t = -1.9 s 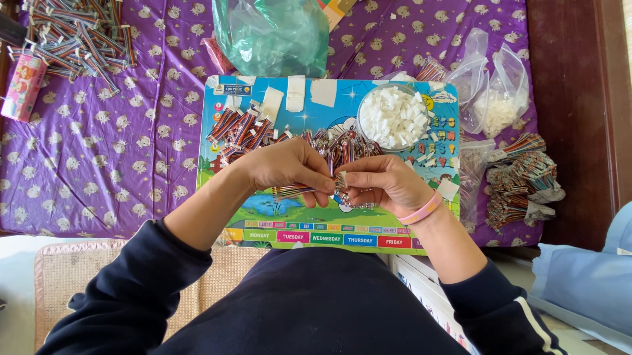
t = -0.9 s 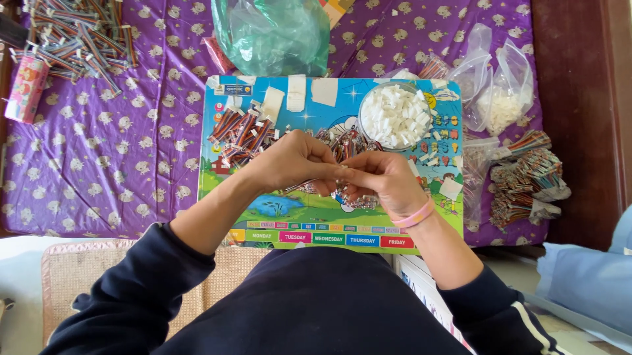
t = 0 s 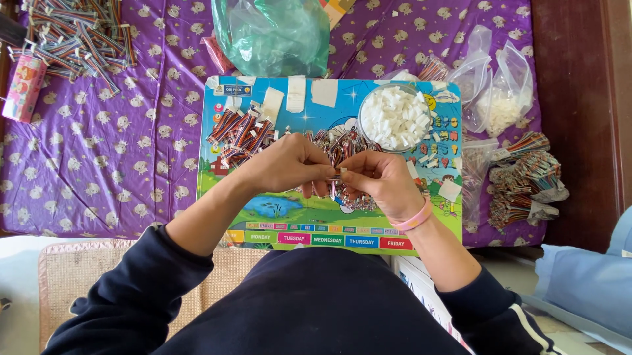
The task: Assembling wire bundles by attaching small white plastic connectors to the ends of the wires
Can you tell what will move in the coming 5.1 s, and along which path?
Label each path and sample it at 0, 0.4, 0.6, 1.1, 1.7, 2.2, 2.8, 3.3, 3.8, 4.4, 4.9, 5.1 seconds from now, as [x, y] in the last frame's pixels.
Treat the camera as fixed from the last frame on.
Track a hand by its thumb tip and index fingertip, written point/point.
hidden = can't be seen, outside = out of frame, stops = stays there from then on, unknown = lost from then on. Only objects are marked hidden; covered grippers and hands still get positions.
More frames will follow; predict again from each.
multicolored wire bundle: [322, 177] [327, 170] [330, 165] hidden hidden [269, 146] stops
multicolored wire bundle: hidden hidden hidden hidden hidden hidden [340, 149] [325, 161] [324, 175] [313, 180] [306, 192] [301, 189]
handful of white connectors: hidden hidden hidden hidden [391, 115] [407, 112] hidden hidden hidden [352, 169] hidden hidden
left hand: [329, 172]/[338, 181] [333, 165]/[334, 177] [333, 163]/[334, 181] [314, 153]/[314, 161] [309, 150]/[308, 144] [356, 173]/[342, 166] [345, 171]/[335, 146] [333, 151]/[340, 156] [336, 151]/[342, 161] [330, 160]/[334, 162] [332, 176]/[337, 178] [330, 174]/[334, 175]
right hand: [339, 176]/[339, 170] [338, 172]/[337, 165] [342, 166]/[339, 162] [355, 144]/[350, 140] [381, 123]/[380, 116] [415, 104]/[411, 102] [343, 162]/[340, 168] [324, 180]/[327, 182] [344, 161]/[336, 164] [353, 149]/[333, 141] [339, 172]/[331, 163] [340, 176]/[333, 168]

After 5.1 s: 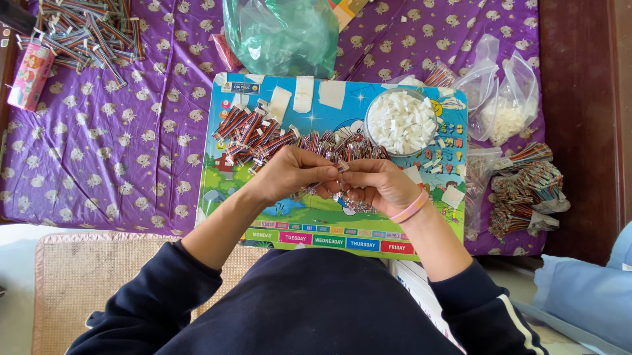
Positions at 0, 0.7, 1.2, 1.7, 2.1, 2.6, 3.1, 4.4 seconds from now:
multicolored wire bundle: [309, 188] [304, 196] [302, 188] [302, 191] [302, 191] [308, 184] [328, 180] [264, 150]
small white plastic connector: [343, 167] [341, 176] [342, 176] [341, 176] [339, 182] [338, 178] [339, 175] [276, 134]
left hand: [338, 174]/[342, 176] [336, 190]/[339, 193] [333, 184]/[336, 186] [334, 188]/[334, 188] [331, 187]/[333, 191] [330, 167]/[330, 180] [330, 178]/[332, 189] [344, 203]/[325, 199]
right hand: [347, 177]/[340, 169] [349, 174]/[340, 167] [350, 179]/[343, 168] [348, 177]/[341, 167] [339, 188]/[337, 177] [340, 178]/[336, 169] [339, 179]/[337, 167] [340, 198]/[346, 206]

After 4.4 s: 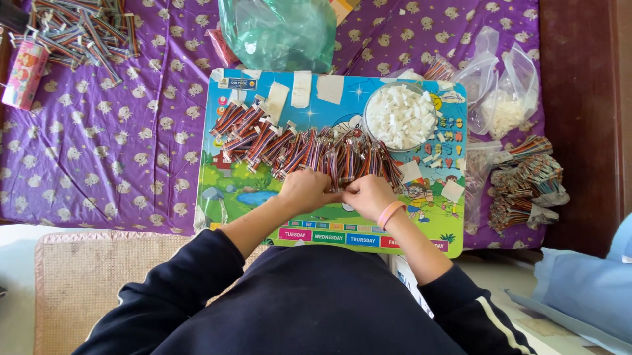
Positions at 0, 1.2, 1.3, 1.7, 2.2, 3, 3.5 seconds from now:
multicolored wire bundle: [334, 172] [330, 172] [335, 185] [330, 186] [315, 189] [308, 191] [311, 186]
handful of white connectors: hidden hidden hidden [363, 174] [364, 173] [371, 186] [375, 186]
small white plastic connector: hidden hidden hidden hidden [359, 156] [347, 174] [351, 174]
left hand: [344, 198]/[324, 195] [341, 142]/[351, 150] [355, 162]/[360, 170] [350, 166]/[353, 173] [341, 172]/[347, 175] [337, 188]/[339, 191] [339, 184]/[340, 188]
right hand: [340, 193]/[346, 201] [354, 164]/[345, 171] [354, 151]/[348, 158] [356, 140]/[349, 147] [360, 158]/[346, 150] [354, 174]/[346, 170] [359, 176]/[350, 167]

